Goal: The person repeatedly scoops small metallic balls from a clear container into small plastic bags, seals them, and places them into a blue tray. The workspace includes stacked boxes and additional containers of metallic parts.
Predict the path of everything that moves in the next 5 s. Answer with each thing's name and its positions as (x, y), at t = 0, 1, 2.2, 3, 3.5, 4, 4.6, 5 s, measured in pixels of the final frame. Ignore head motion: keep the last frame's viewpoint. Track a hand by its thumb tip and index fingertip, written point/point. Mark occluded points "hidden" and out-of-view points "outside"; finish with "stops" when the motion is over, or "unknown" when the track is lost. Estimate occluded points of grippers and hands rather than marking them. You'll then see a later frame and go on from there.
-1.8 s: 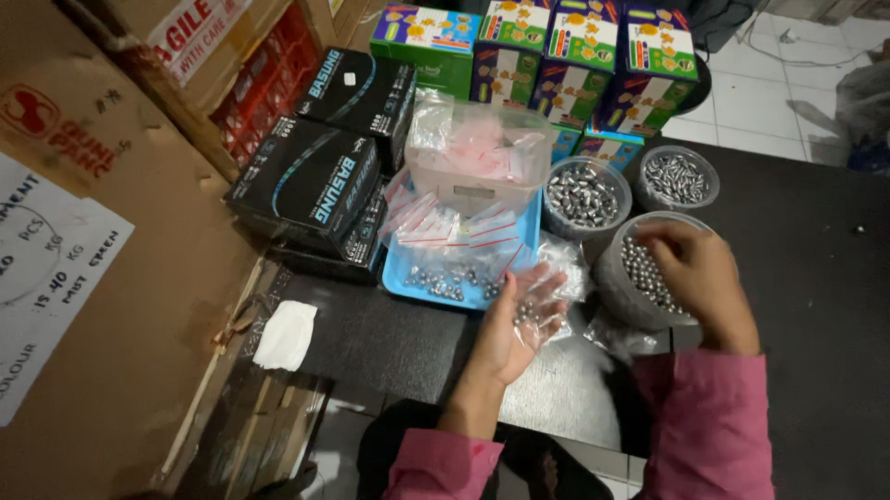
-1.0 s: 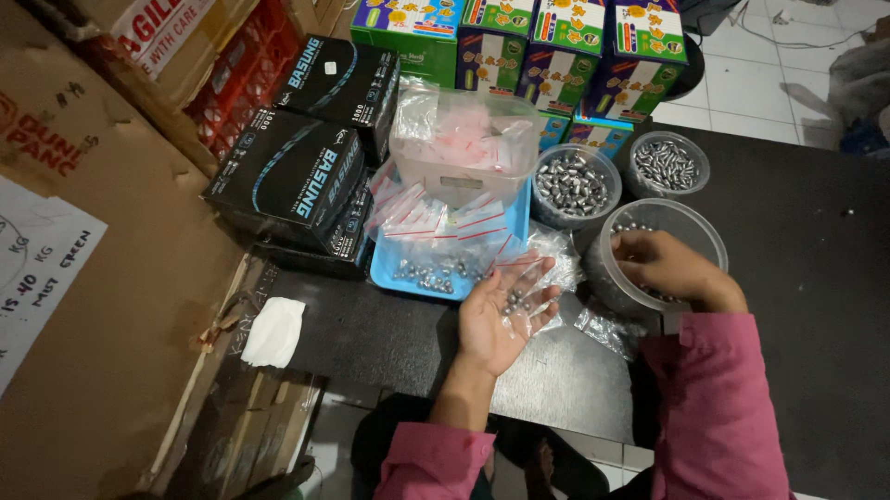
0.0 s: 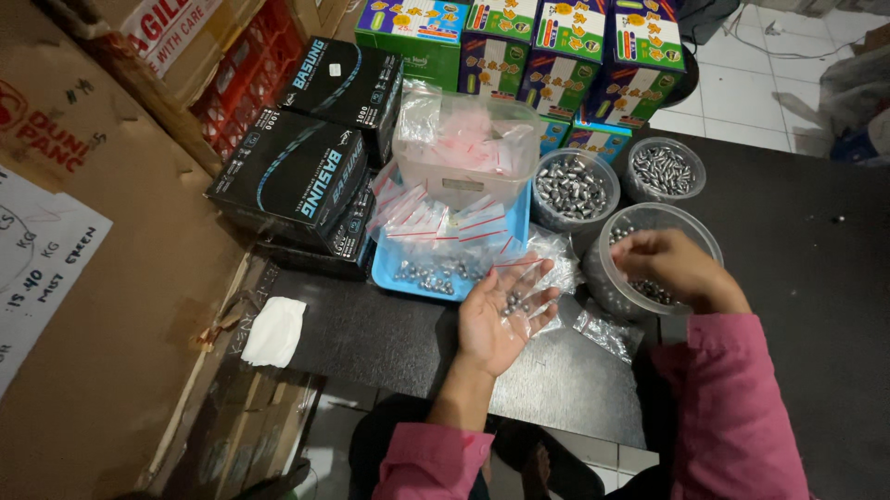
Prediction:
small zip bag of metal balls: (519, 297) (526, 299) (521, 299) (530, 286) (541, 271) (550, 273) (541, 275) (544, 284)
left hand: (496, 272)/(536, 258) (511, 270)/(539, 277) (503, 273)/(536, 266) (502, 272)/(539, 264) (529, 282)/(543, 266) (555, 306)/(543, 278) (557, 301)/(540, 282) (549, 296)/(518, 246)
right hand: (616, 261)/(609, 263) (554, 255)/(542, 255) (605, 246)/(597, 238) (545, 261)/(544, 254) (543, 233)/(547, 223) (568, 240)/(573, 235) (575, 232)/(576, 233) (561, 257)/(565, 256)

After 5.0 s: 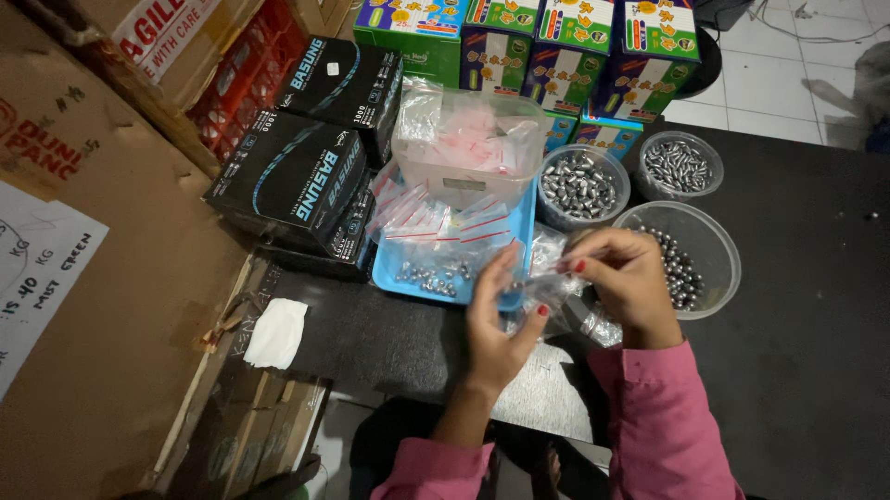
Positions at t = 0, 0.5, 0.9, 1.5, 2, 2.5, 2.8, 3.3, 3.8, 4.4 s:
small zip bag of metal balls: (545, 289) (522, 297) (516, 299) (510, 292) (510, 296) (485, 289) (476, 284) (468, 268) stops
loose pile of empty clear bags: (556, 264) (556, 264) (556, 264) (556, 264) (556, 264) (556, 264) (556, 264) (556, 264) (568, 282) (564, 303)
left hand: (547, 304)/(516, 251) (503, 283)/(503, 284) (496, 282)/(499, 285) (486, 281)/(489, 284) (498, 284)/(495, 288) (469, 271)/(478, 270) (462, 268)/(467, 264) (435, 271)/(418, 246) (571, 332)/(569, 288) (598, 380)/(602, 355)
right hand: (561, 263)/(565, 262) (510, 277)/(512, 272) (506, 288)/(507, 281) (512, 279)/(517, 275) (515, 283)/(528, 278) (480, 280)/(487, 275) (472, 273)/(477, 267) (638, 331)/(632, 320) (562, 356)/(561, 341) (638, 349)/(628, 336)

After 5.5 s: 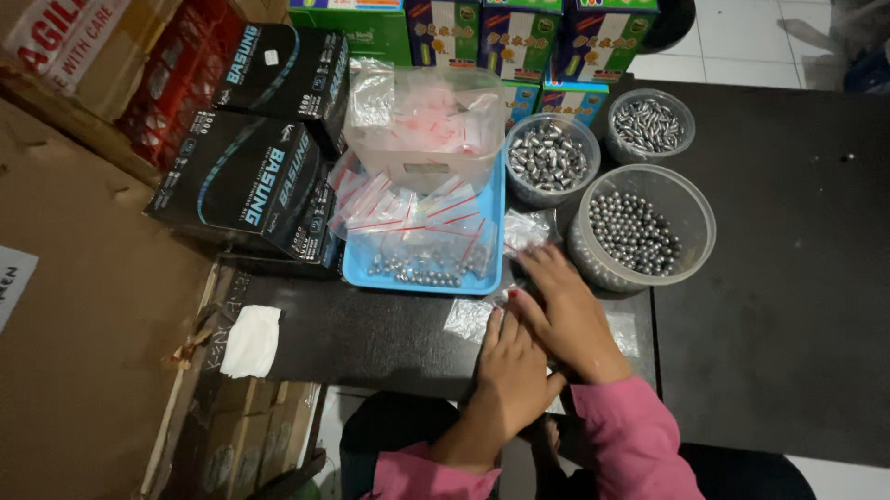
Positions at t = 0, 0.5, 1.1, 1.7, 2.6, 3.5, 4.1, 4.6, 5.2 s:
loose pile of empty clear bags: (526, 299) (555, 310) (567, 321) (569, 323) (559, 304) (511, 253) (503, 250) (516, 287) (516, 287)
small bunch of red-striped zip bags: hidden hidden hidden hidden hidden (421, 120) (433, 105) (544, 191) (533, 251)
left hand: (571, 373)/(540, 311) (566, 357)/(595, 326) (572, 373)/(557, 324) (541, 357)/(560, 338) (565, 347)/(542, 296) (564, 327)/(544, 280) (559, 333)/(541, 278) (534, 333)/(531, 304) (512, 289)/(507, 278)
right hand: (514, 293)/(516, 253) (613, 317)/(605, 295) (635, 361)/(633, 355) (623, 385)/(627, 386) (578, 372)/(571, 335) (486, 153)/(482, 129) (446, 70)/(448, 66) (568, 167)/(547, 146) (562, 222)/(550, 225)

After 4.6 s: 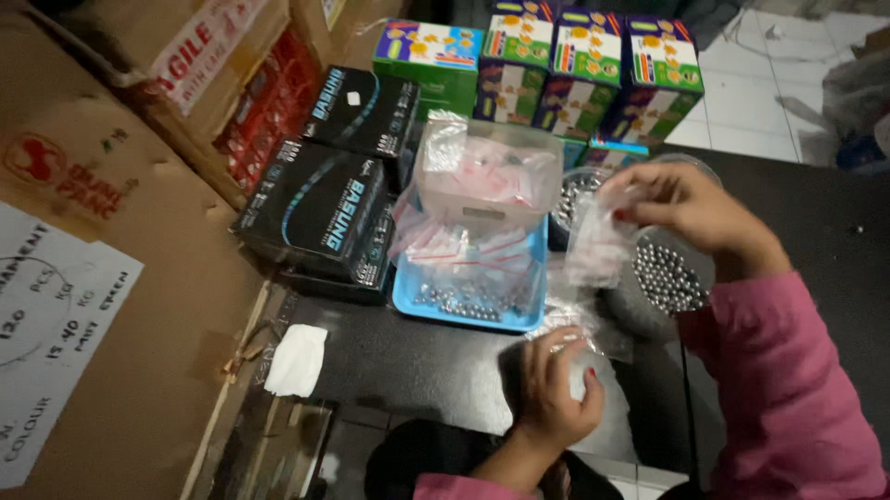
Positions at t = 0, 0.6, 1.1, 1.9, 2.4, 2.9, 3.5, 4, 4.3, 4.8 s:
loose pile of empty clear bags: (581, 317) (581, 317) (581, 317) (581, 317) (581, 317) (574, 299) (549, 290) (548, 300) (559, 296) (577, 339)
small bunch of red-striped zip bags: (599, 239) (582, 292) (584, 308) (578, 310) (575, 304) (570, 285) hidden hidden hidden hidden
large bunch of red-striped zip bags: (478, 165) (478, 165) (478, 165) (478, 165) (478, 165) (478, 165) (472, 155) (455, 167) (490, 139) (621, 246)
left hand: (585, 370)/(584, 343) (554, 327)/(549, 316) (544, 324)/(549, 310) (557, 329)/(549, 307) (548, 332)/(535, 302) (615, 388)/(588, 322) (595, 402)/(587, 344) (594, 383)/(589, 335) (606, 388)/(587, 323) (579, 356)/(567, 321)
right hand: (619, 218)/(602, 198) (612, 268)/(600, 270) (608, 284)/(596, 285) (586, 290)/(574, 283) (591, 294)/(580, 268) (569, 198)/(555, 182) (468, 124)/(463, 126) (471, 193)/(449, 149) (507, 137)/(501, 122) (619, 249)/(606, 234)

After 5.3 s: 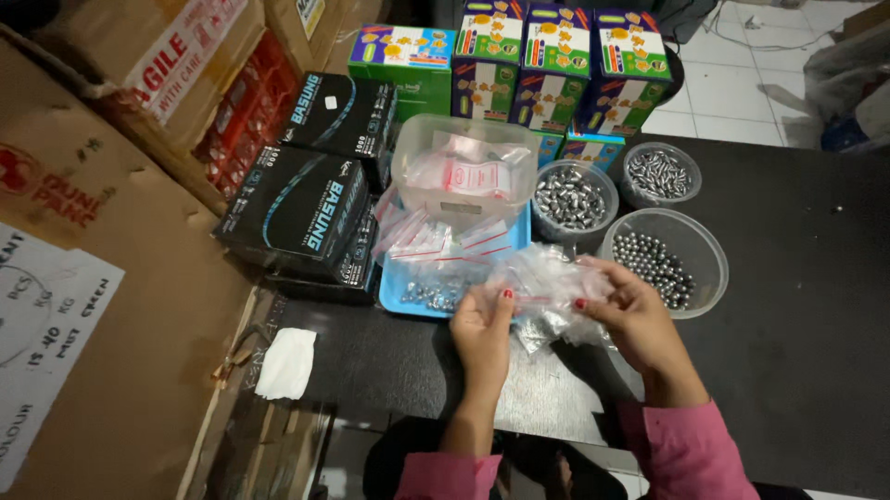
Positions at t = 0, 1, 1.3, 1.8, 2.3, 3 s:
loose pile of empty clear bags: (553, 326) (553, 326) (553, 326) (553, 326) (557, 306) (548, 295)
large bunch of red-striped zip bags: (548, 285) (530, 283) (532, 289) (564, 296) (561, 291) (555, 274)
left hand: (507, 291)/(504, 293) (505, 295)/(487, 285) (512, 298)/(493, 286) (519, 299)/(516, 293) (549, 316)/(512, 271) (526, 317)/(541, 309)
right hand: (569, 306)/(577, 255) (571, 307)/(579, 271) (583, 300)/(595, 266) (603, 302)/(637, 285) (589, 309)/(609, 286) (538, 324)/(538, 279)

